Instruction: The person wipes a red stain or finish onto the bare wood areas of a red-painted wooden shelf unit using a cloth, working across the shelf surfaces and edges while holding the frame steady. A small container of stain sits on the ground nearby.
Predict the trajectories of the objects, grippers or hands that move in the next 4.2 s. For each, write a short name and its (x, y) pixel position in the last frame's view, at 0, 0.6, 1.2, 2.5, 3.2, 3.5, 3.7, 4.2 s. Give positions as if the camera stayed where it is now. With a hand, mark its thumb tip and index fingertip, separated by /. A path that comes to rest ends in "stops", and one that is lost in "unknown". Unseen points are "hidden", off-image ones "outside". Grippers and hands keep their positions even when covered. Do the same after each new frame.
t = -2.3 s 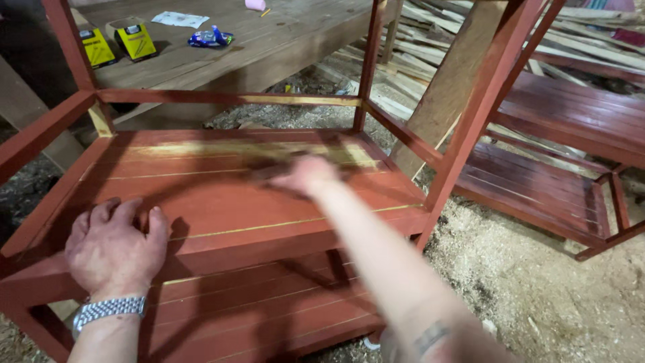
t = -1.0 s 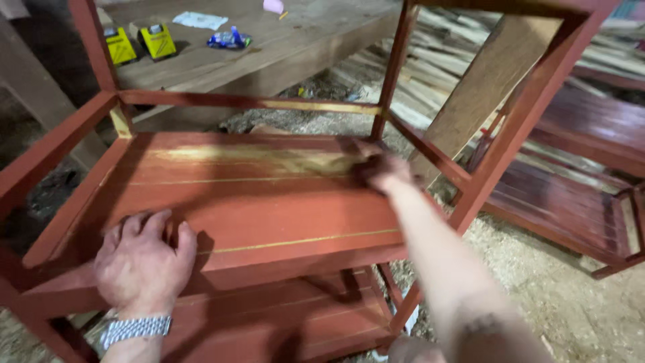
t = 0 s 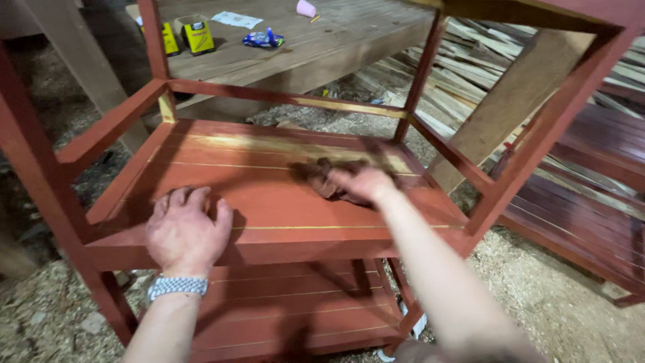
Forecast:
red-brown stained cloth: (338, 179) (226, 182) (390, 177) (423, 177) (416, 193) (409, 194) (293, 204) (416, 199)
left hand: (223, 203)/(205, 189) (212, 200)/(180, 175) (214, 203)/(193, 191) (208, 206)/(188, 203) (206, 203)/(183, 200) (208, 198)/(185, 192) (205, 192)/(182, 183) (217, 183)/(188, 166)
right hand: (338, 172)/(357, 161) (220, 195)/(229, 174) (373, 178)/(379, 161) (399, 178)/(415, 172) (390, 194)/(406, 185) (380, 197)/(388, 190) (277, 214)/(289, 189) (400, 200)/(407, 180)

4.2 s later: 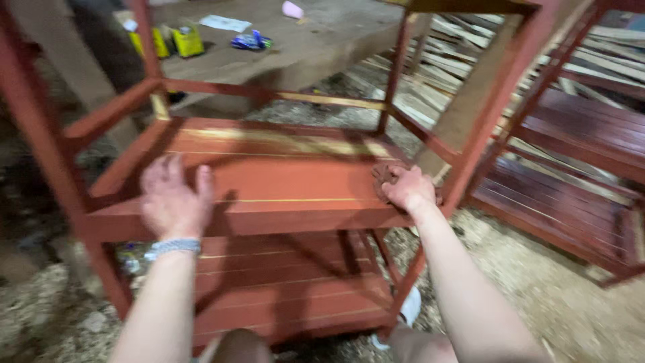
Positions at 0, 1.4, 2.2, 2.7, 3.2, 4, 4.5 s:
red-brown stained cloth: (397, 184) (155, 175) (164, 192) (385, 187) (387, 189) (393, 198) (432, 177)
left hand: (207, 171)/(179, 156) (78, 210)/(67, 195) (78, 196)/(76, 192) (79, 197)/(50, 192) (384, 190)/(371, 168) (378, 185)/(366, 172) (442, 149)/(444, 140)
right hand: (382, 185)/(388, 167) (132, 191)/(153, 171) (100, 213)/(107, 186) (373, 195)/(374, 178) (399, 188)/(397, 178) (442, 190)/(464, 175) (444, 198)/(446, 177)

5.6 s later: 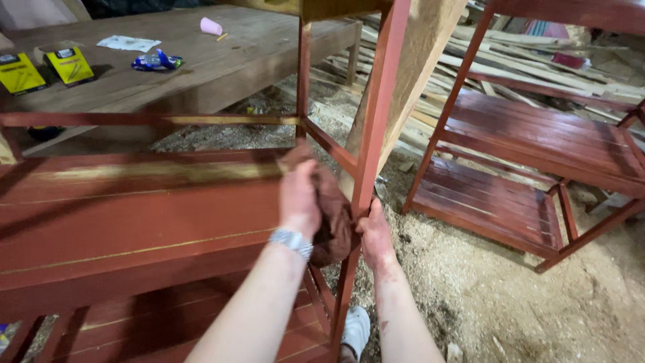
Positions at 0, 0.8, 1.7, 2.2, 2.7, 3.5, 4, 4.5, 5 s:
red-brown stained cloth: (324, 207) (338, 200) (334, 224) (335, 204) (314, 211) (362, 58) (373, 167) (379, 87) (388, 61)
left hand: (314, 159)/(324, 162) (362, 205)/(336, 189) (353, 202)/(331, 194) (351, 227)/(335, 213) (253, 230)/(238, 191) (243, 235)/(213, 193) (244, 243)/(208, 193) stops
right hand: (360, 225)/(358, 192) (394, 196)/(354, 189) (390, 206)/(360, 199) (374, 213)/(372, 199) (292, 227)/(312, 206) (324, 82)/(357, 63) (345, 175)/(355, 151) (366, 118)/(376, 83) (377, 79)/(387, 54)

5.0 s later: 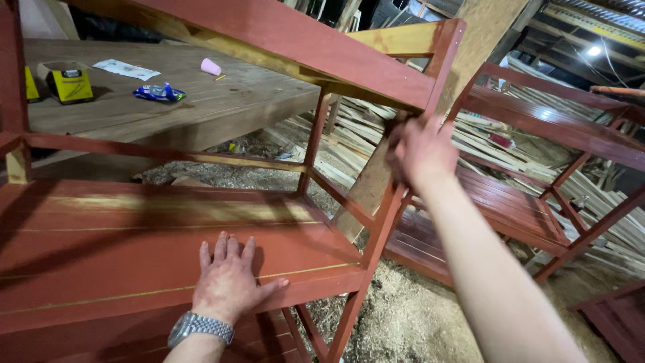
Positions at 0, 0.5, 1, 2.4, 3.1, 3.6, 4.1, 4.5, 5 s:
red-brown stained cloth: (407, 146) (368, 241) (327, 253) (291, 269) (183, 269) (336, 249) (89, 270) outside (198, 242)
left hand: (286, 284)/(248, 237) (284, 279)/(249, 233) (23, 287)/outside outside outside outside outside outside outside
right hand: (398, 157)/(406, 140) (360, 250)/(370, 228) (312, 250)/(324, 231) (311, 272)/(295, 263) (177, 298)/(187, 281) (338, 245)/(339, 229) (94, 231)/(109, 211) outside (182, 256)/(189, 243)

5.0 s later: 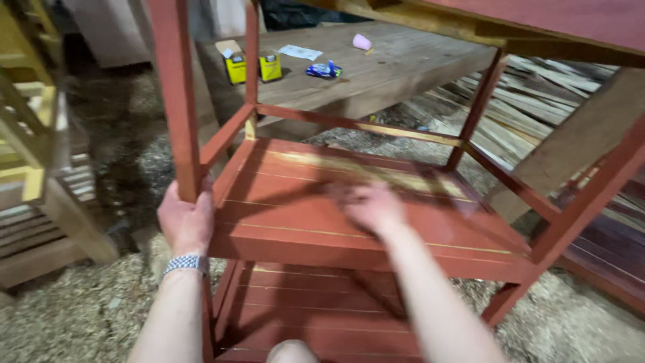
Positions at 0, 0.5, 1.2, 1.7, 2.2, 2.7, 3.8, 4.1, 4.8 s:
red-brown stained cloth: (358, 200) (325, 192) (378, 187) (281, 182) (456, 207) (394, 194) (333, 192) (422, 195) (365, 186)
left hand: (211, 179)/(197, 181) (212, 181)/(198, 186) (212, 180)/(200, 188) (200, 196)/(187, 199) (195, 204)/(167, 205) (328, 233)/(312, 189) (329, 285)/(318, 223) (330, 283)/(318, 219) (327, 285)/(316, 218)
right hand: (346, 208)/(350, 199) (303, 206)/(311, 182) (363, 196)/(363, 185) (276, 191)/(271, 190) (443, 213)/(444, 197) (383, 196)/(395, 172) (325, 198)/(336, 180) (405, 191)/(427, 178) (362, 188)/(367, 177)

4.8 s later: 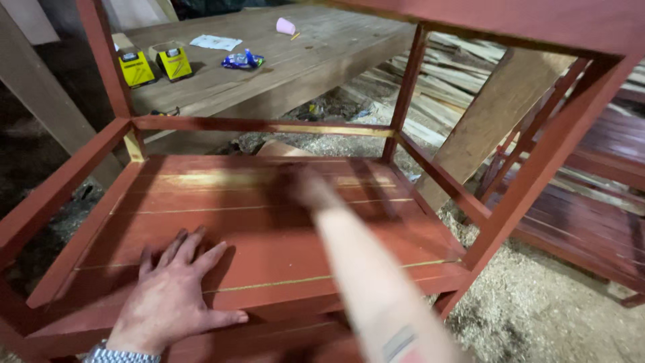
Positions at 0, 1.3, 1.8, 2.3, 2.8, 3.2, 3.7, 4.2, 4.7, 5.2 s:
red-brown stained cloth: (297, 184) (350, 186) (392, 197) (281, 238) (421, 253) (339, 245) (329, 269) (330, 240) (246, 200) (356, 185)
left hand: (243, 323)/(226, 239) (249, 322)/(229, 243) (248, 329)/(225, 254) (250, 342)/(227, 264) outside/(229, 290) outside/(228, 290) outside/(222, 298) outside/(241, 296) (258, 340)/(236, 268) (260, 331)/(235, 258)
right hand: (293, 187)/(299, 173) (329, 181)/(332, 167) (391, 198)/(389, 181) (270, 259)/(267, 231) (405, 258)/(407, 238) (341, 247)/(345, 229) (289, 297)/(304, 245) (306, 254)/(311, 219) (230, 204)/(237, 192) (341, 174)/(354, 165)

